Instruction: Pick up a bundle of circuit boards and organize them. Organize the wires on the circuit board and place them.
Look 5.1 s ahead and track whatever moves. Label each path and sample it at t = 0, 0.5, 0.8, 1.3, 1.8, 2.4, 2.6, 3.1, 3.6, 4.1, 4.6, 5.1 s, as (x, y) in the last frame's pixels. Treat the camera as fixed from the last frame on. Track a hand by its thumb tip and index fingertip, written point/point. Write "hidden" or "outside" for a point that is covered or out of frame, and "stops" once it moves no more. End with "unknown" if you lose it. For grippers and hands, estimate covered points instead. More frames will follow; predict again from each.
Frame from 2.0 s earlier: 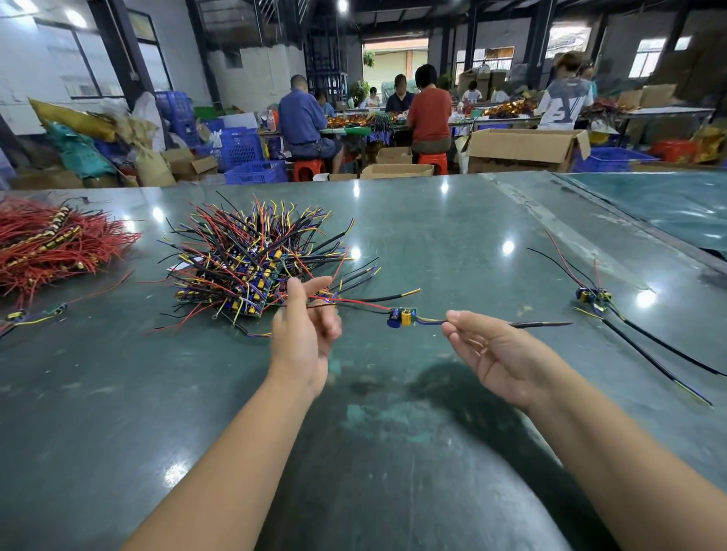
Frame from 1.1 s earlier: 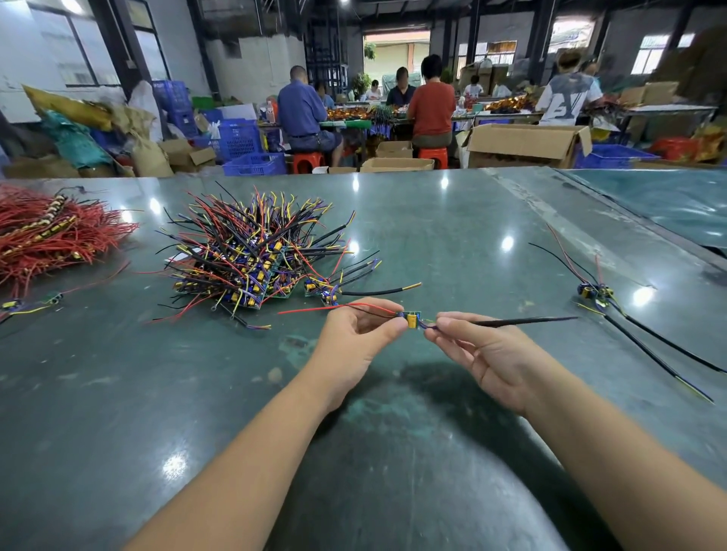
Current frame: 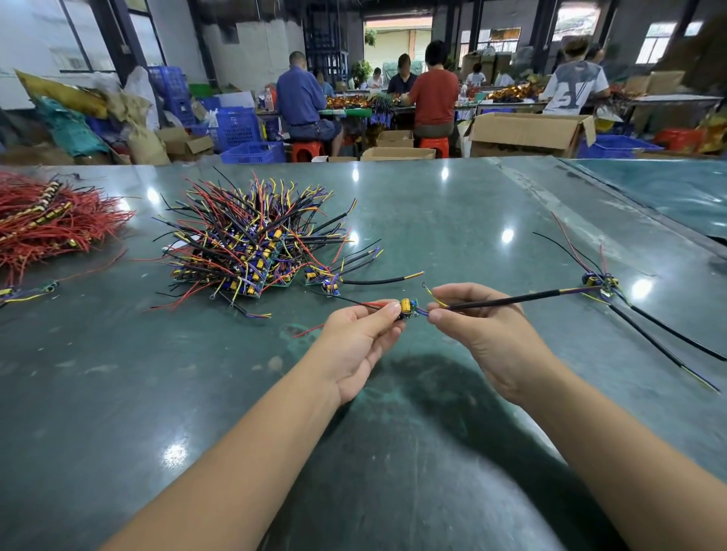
blue and yellow circuit board with wires: (408, 308) (419, 310) (413, 302) (416, 303) (415, 302) (421, 298) (425, 295) (388, 280) (517, 254) (596, 285) stops
blue and yellow circuit board with wires: (329, 285) (329, 285) (329, 285) (329, 285) (329, 285) (329, 285) (329, 285) (329, 285) (329, 285) (339, 293) (349, 301) (426, 309)
left hand: (398, 307)/(403, 304) (408, 309)/(413, 304) (394, 289)/(406, 293) (329, 276)/(346, 275) (327, 276)/(344, 276) (327, 276)/(347, 277) (328, 276)/(353, 274) (376, 293)/(383, 285) (407, 305)/(409, 294) (342, 299)/(331, 267) (360, 308)/(353, 282) (436, 325)/(414, 295)
right hand: (426, 317)/(431, 294) (436, 313)/(431, 293) (433, 308)/(433, 279) (441, 306)/(441, 278) (446, 302)/(438, 294) (450, 301)/(449, 286) (449, 295)/(452, 283) (403, 321)/(397, 328) (535, 291)/(514, 250) (512, 299)/(500, 287) (463, 316)/(440, 309) (430, 295)/(424, 307)

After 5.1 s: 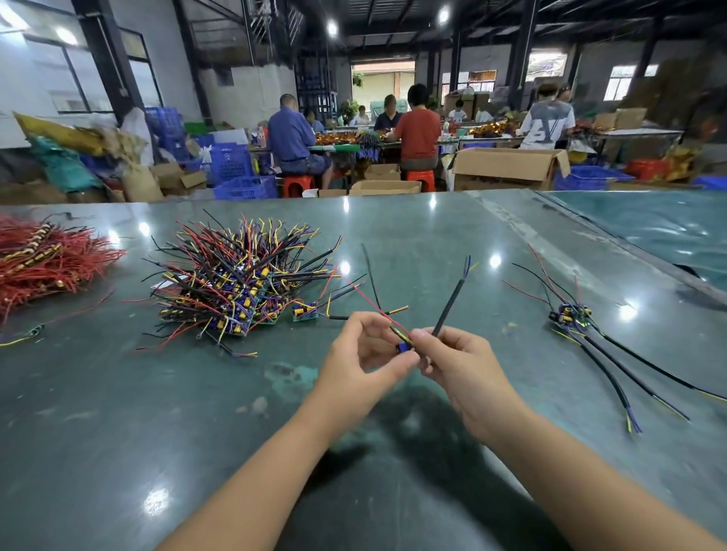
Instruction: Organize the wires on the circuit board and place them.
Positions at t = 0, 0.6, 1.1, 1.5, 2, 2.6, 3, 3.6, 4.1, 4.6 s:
blue and yellow circuit board with wires: (406, 347) (391, 363) (387, 351) (373, 374) (387, 360) (371, 391) (368, 384) (374, 342) (375, 338) (369, 346)
left hand: (416, 361)/(394, 332) (385, 334)/(396, 342) (368, 322)/(379, 326) (304, 302)/(331, 315) (372, 316)/(384, 330) (293, 298)/(317, 309) (272, 299)/(293, 305) (364, 337)/(373, 328) (366, 333)/(381, 325) (373, 334)/(378, 330)
right hand: (410, 332)/(405, 343) (394, 343)/(391, 351) (393, 350)/(413, 353) (376, 369)/(372, 374) (393, 353)/(383, 359) (374, 384)/(368, 394) (369, 377)/(365, 383) (398, 348)/(399, 355) (417, 322)/(413, 315) (397, 354)/(395, 348)

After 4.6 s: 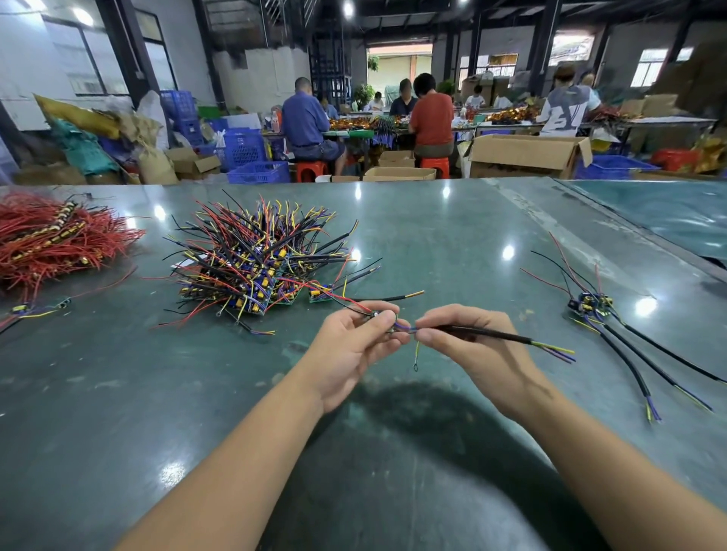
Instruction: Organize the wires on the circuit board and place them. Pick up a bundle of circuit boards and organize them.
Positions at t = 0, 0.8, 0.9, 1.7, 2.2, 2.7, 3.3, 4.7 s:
blue and yellow circuit board with wires: (390, 325) (385, 327) (380, 326) (365, 322) (372, 330) (370, 315) (375, 317) (367, 332)
left hand: (391, 315)/(397, 311) (420, 335)/(400, 317) (419, 330)/(399, 320) (392, 317)/(383, 314) (384, 313)/(380, 317) (385, 310)/(374, 306) (391, 315)/(380, 311) (380, 325)/(371, 320)
right hand: (415, 335)/(414, 329) (419, 333)/(427, 324) (414, 334)/(421, 328) (467, 295)/(459, 299) (499, 283)/(463, 295) (496, 290)/(465, 292) (514, 287)/(481, 301) (421, 343)/(451, 357)

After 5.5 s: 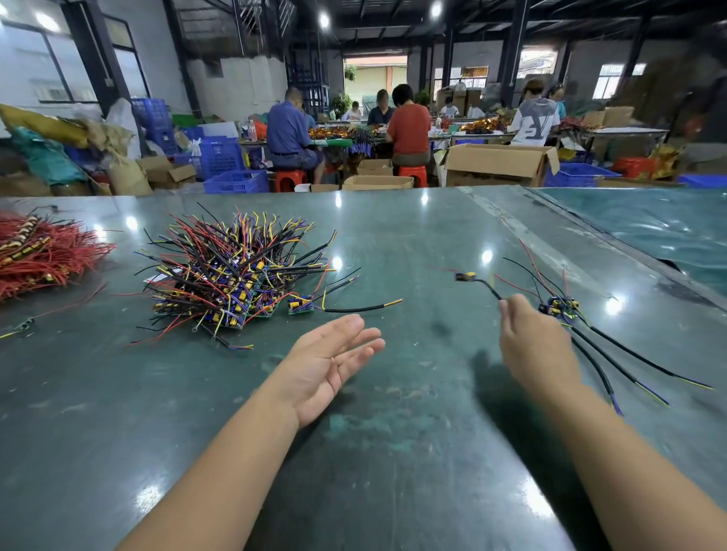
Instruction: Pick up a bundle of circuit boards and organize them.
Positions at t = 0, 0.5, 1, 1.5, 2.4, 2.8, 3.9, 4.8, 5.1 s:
blue and yellow circuit board with wires: (466, 277) (537, 306) stops
blue and yellow circuit board with wires: (296, 304) (296, 304) (297, 304) (348, 308) (361, 306) (355, 296) (395, 339) (391, 346) (374, 327)
blue and yellow circuit board with wires: (307, 304) (307, 304) (308, 302) (358, 308) (371, 307) (366, 298) (409, 339) (407, 345) (425, 330)
left hand: (359, 321)/(365, 321) (345, 330)/(345, 319) (320, 327)/(308, 314) (338, 314)/(342, 317) (367, 312)/(347, 295) (372, 309)/(359, 293) (400, 345)/(396, 333) (389, 347)/(397, 337) (376, 322)/(383, 316)
right hand: (502, 302)/(508, 318) (548, 343)/(542, 337) (469, 338)/(450, 337) (459, 338)/(438, 339) (442, 346)/(422, 351) (444, 344)/(420, 349) (410, 348)/(404, 345) (404, 347)/(391, 352) (418, 327)/(417, 328)

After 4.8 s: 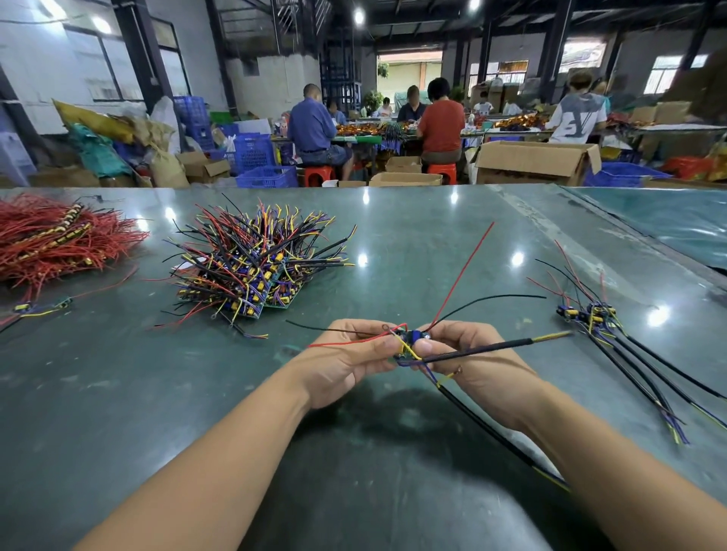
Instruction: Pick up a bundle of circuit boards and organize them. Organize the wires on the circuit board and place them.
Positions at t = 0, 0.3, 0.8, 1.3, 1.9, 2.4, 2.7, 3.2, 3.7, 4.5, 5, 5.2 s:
blue and yellow circuit board with wires: (401, 344) (385, 323) (323, 299) (419, 343) (403, 342) (401, 348) (415, 338) (402, 357) (407, 370) (415, 387) (418, 346) (406, 336)
blue and yellow circuit board with wires: (417, 344) (439, 330) (444, 352) stops
left hand: (400, 345)/(408, 335) (388, 318)/(396, 313) (330, 292)/(321, 294) (428, 345)/(423, 332) (388, 311)/(412, 327) (347, 293)/(380, 305) (412, 354)/(420, 311) (388, 308)/(405, 338) (386, 320)/(388, 362) (335, 286)/(332, 324) (403, 339)/(414, 336) (399, 327)/(405, 317)
right hand: (415, 346)/(402, 350) (433, 326)/(431, 328) (475, 322)/(465, 311) (432, 330)/(409, 344) (412, 340)/(399, 344) (411, 353)/(397, 350) (423, 346)/(411, 343) (412, 360)/(398, 357) (409, 369)/(408, 373) (420, 384)/(413, 387) (424, 342)/(416, 348) (429, 338)/(425, 344)

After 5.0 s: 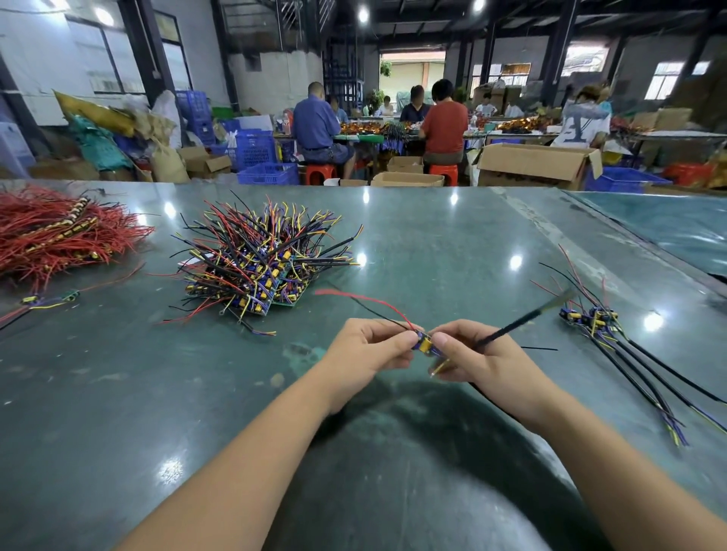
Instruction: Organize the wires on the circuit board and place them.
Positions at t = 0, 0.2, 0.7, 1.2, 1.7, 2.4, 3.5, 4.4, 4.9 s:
blue and yellow circuit board with wires: (426, 344) (415, 334) (406, 332) (412, 337) (403, 324) (400, 316) (375, 314) (407, 328) (393, 351)
left hand: (411, 337)/(423, 335) (408, 326)/(414, 315) (408, 318)/(421, 313) (414, 321)/(431, 320) (413, 330)/(417, 311) (409, 324)/(415, 308) (385, 319)/(384, 304) (383, 296)/(404, 303) (311, 282)/(324, 284)
right hand: (433, 340)/(424, 346) (438, 336)/(434, 343) (443, 333)/(442, 336) (444, 313)/(445, 318) (445, 325)/(442, 320) (459, 306)/(452, 305) (537, 282)/(558, 266) (430, 347)/(424, 339) (417, 368)/(409, 362)

